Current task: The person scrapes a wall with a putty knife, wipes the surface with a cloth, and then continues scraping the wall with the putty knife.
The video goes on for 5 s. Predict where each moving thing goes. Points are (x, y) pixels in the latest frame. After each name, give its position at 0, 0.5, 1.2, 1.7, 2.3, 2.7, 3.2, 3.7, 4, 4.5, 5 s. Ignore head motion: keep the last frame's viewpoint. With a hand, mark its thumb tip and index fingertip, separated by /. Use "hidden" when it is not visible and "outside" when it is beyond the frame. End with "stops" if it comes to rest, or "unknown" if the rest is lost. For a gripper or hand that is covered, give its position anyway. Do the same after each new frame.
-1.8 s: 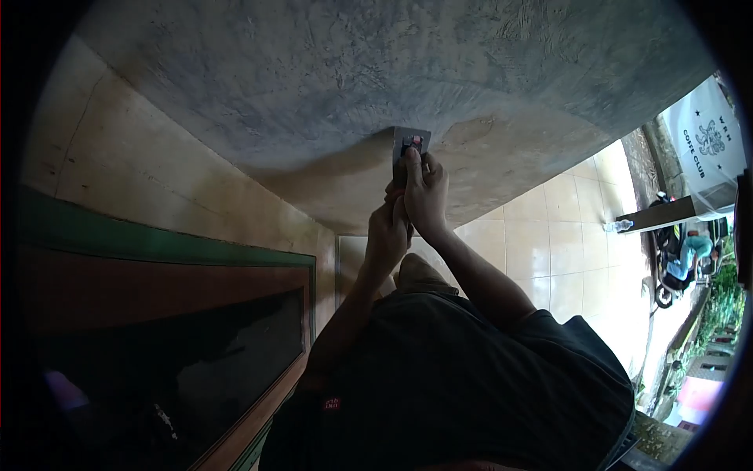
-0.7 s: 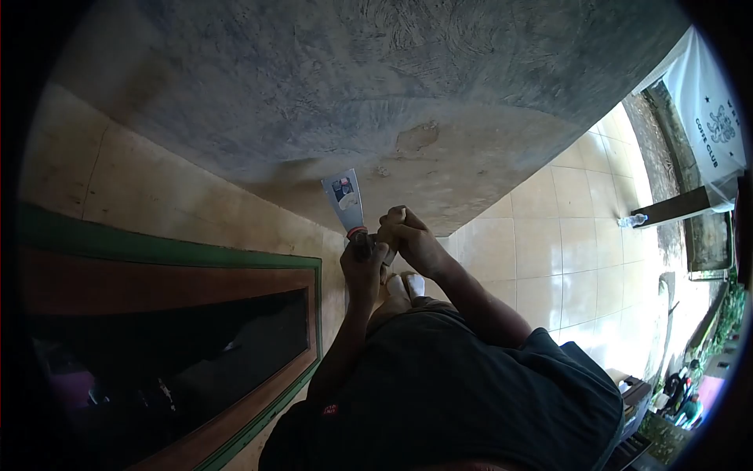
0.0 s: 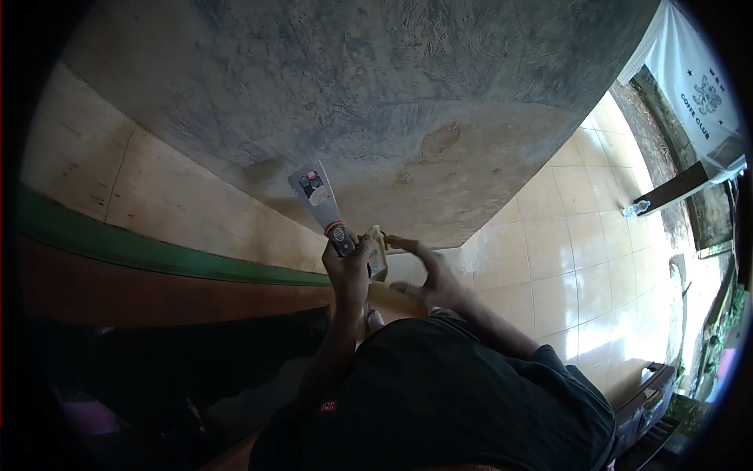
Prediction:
putty knife with black and orange handle: (328, 215) (326, 222) (347, 265) (354, 296) (354, 310) (347, 311) (349, 309) (352, 311) (355, 310) (345, 289) (224, 190)
small folded beige cloth: (378, 253) (413, 236) (528, 55) (577, 35) (543, 90) (508, 29) (351, 3) (331, 87) (164, 14) outside (306, 183)
left hand: (368, 235)/(356, 247) (355, 244)/(346, 251) (352, 282)/(346, 274) (352, 313)/(342, 314) (353, 323)/(342, 325) (351, 323)/(340, 328) (354, 322)/(346, 328) (358, 325)/(352, 330) (359, 317)/(353, 325) (344, 305)/(346, 312) (230, 245)/(256, 224)
right hand: (393, 284)/(395, 237) (426, 236)/(427, 214) (494, 63)/(531, 38) (561, 29)/(599, 19) (523, 89)/(557, 84) (492, 32)/(537, 11) (324, 22)/outside (326, 93)/(290, 76) (175, 22)/(129, 16) outside (299, 167)/(291, 164)

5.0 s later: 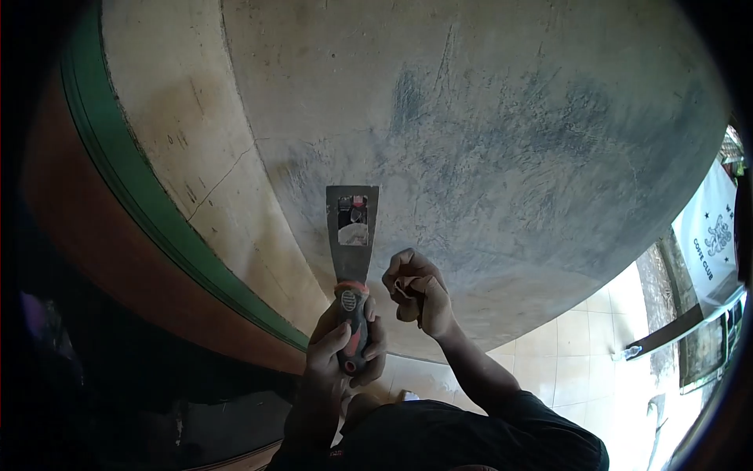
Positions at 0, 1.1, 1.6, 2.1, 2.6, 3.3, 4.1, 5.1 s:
putty knife with black and orange handle: (352, 274) (342, 194) (346, 194) (340, 173) (344, 189) (342, 162) (348, 156) (342, 191)
small folded beige cloth: (406, 292) (357, 232) (355, 222) (352, 211) (353, 208) (355, 204) (361, 196) (356, 228)
left hand: (343, 324)/(368, 314) (326, 236)/(353, 240) (334, 232)/(364, 223) (332, 218)/(357, 217) (334, 229)/(357, 234) (331, 206)/(356, 213) (337, 196)/(374, 200) (328, 252)/(350, 243)
right hand: (407, 278)/(396, 271) (356, 158)/(344, 200) (356, 156)/(350, 196) (353, 133)/(338, 172) (355, 154)/(344, 193) (354, 125)/(340, 166) (363, 115)/(346, 161) (354, 149)/(346, 190)

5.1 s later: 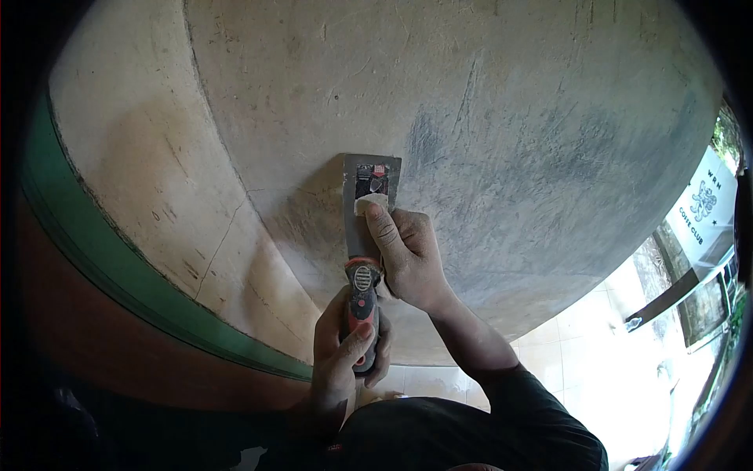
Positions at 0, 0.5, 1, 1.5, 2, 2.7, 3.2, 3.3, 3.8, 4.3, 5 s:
putty knife with black and orange handle: (365, 251) (351, 275) (345, 296) (356, 257) (360, 256) (343, 249) (335, 264) (335, 258) (332, 244) (336, 267) (323, 246)
small folded beige cloth: (385, 286) (402, 260) (406, 270) (379, 299) hidden hidden hidden hidden hidden hidden hidden
left hand: (366, 321)/(380, 301) (360, 340)/(344, 324) (343, 355)/(343, 346) (369, 356)/(373, 333) (380, 335)/(376, 346) (370, 327)/(359, 344) (352, 318)/(334, 345) (357, 322)/(337, 348) (360, 310)/(334, 332) (361, 333)/(339, 348) (328, 335)/(335, 339)
right hand: (372, 205)/(365, 245) (381, 204)/(378, 198) (421, 184)/(396, 226) (361, 213)/(351, 249) (360, 210)/(360, 259) (343, 204)/(349, 246) (328, 225)/(345, 257) (330, 224)/(347, 257) (328, 212)/(343, 244) (332, 230)/(337, 260) (326, 203)/(328, 238)

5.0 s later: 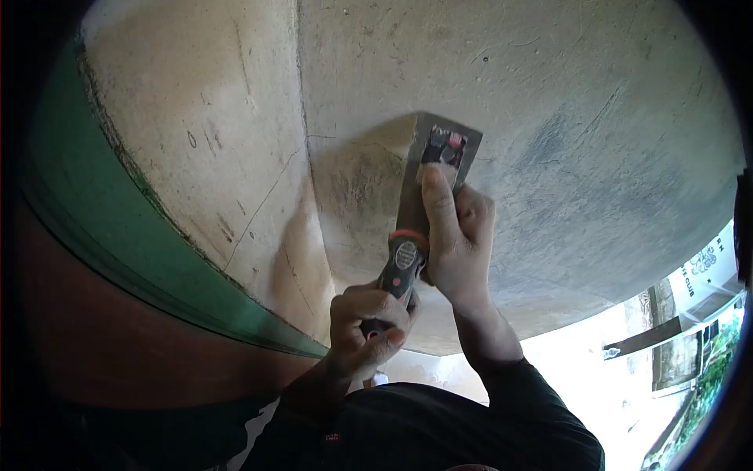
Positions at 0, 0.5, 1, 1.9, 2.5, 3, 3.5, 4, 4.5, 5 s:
putty knife with black and orange handle: (414, 224) (393, 248) (398, 244) (395, 238) (404, 207) (394, 215) (387, 244) (422, 252) (447, 227) (440, 243)
small folded beige cloth: hidden hidden (415, 292) (413, 287) hidden hidden (388, 352) (412, 362) hidden hidden
left hand: (404, 332)/(400, 334) (387, 335)/(387, 343) (395, 335)/(395, 341) (397, 326)/(394, 335) (404, 309)/(397, 320) (396, 312)/(390, 328) (375, 319)/(373, 335) (414, 336)/(403, 347) (441, 318)/(432, 336) (437, 330)/(429, 346)
right hand: (433, 174)/(415, 214) (403, 206)/(396, 245) (411, 199)/(403, 237) (407, 193)/(400, 231) (418, 160)/(404, 204) (405, 171)/(402, 212) (380, 247)/(360, 211) (406, 260)/(419, 202) (438, 240)/(444, 196) (428, 262)/(431, 221)

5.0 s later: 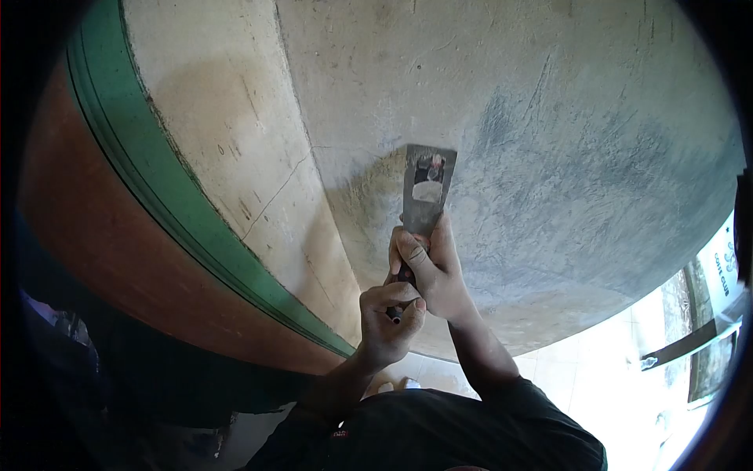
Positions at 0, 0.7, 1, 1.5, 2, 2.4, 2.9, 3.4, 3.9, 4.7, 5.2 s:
putty knife with black and orange handle: (415, 226) (420, 204) (415, 190) (410, 208) (412, 226) (413, 225) (408, 194) (373, 200) (383, 215) (377, 218) (378, 221)
small folded beige cloth: hidden hidden hidden hidden (413, 329) (417, 327) (415, 301) (384, 306) (391, 318) (386, 318) (381, 321)
left hand: (418, 306)/(412, 322) (422, 283)/(414, 308) (421, 271)/(410, 297) (412, 283)/(401, 309) (416, 294)/(405, 318) (419, 292)/(410, 315) (410, 270)/(407, 295) (373, 281)/(372, 302) (384, 283)/(376, 306) (384, 286)/(377, 308) (377, 287)/(372, 306)
right hand: (402, 240)/(407, 207) (404, 215)/(407, 178) (400, 205)/(405, 171) (394, 218)/(403, 185) (397, 227)/(400, 202) (398, 227)/(403, 193) (393, 206)/(398, 168) (357, 223)/(366, 182) (368, 227)/(379, 184) (363, 225)/(369, 185) (361, 226)/(369, 197)

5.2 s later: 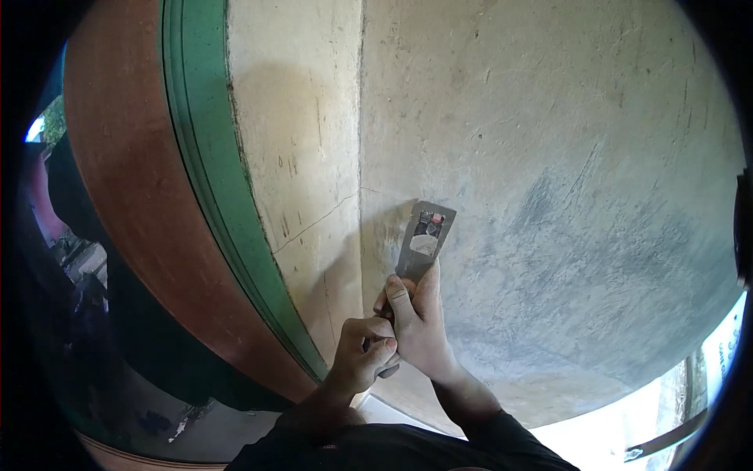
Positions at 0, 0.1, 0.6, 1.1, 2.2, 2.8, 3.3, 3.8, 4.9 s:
putty knife with black and orange handle: (409, 273) (413, 229) (412, 233) (417, 270) (408, 266) (406, 209) (398, 254) (395, 270) (397, 265)
small folded beige cloth: (388, 367) (392, 329) (391, 339) (397, 368) (389, 369) (386, 327) (375, 361) hidden hidden
left hand: (393, 334)/(383, 352) (396, 300)/(388, 319) (396, 308)/(382, 328) (401, 333)/(387, 350) (400, 329)/(383, 351) (395, 282)/(383, 306) (391, 325)/(375, 344) (391, 329)/(377, 348) (386, 318)/(370, 337)
right hand: (393, 274)/(406, 249) (395, 244)/(406, 220) (390, 248)/(411, 211) (395, 275)/(410, 244) (388, 270)/(400, 260) (382, 236)/(384, 227) (381, 260)/(391, 239) (380, 269)/(392, 247) (383, 264)/(395, 253)

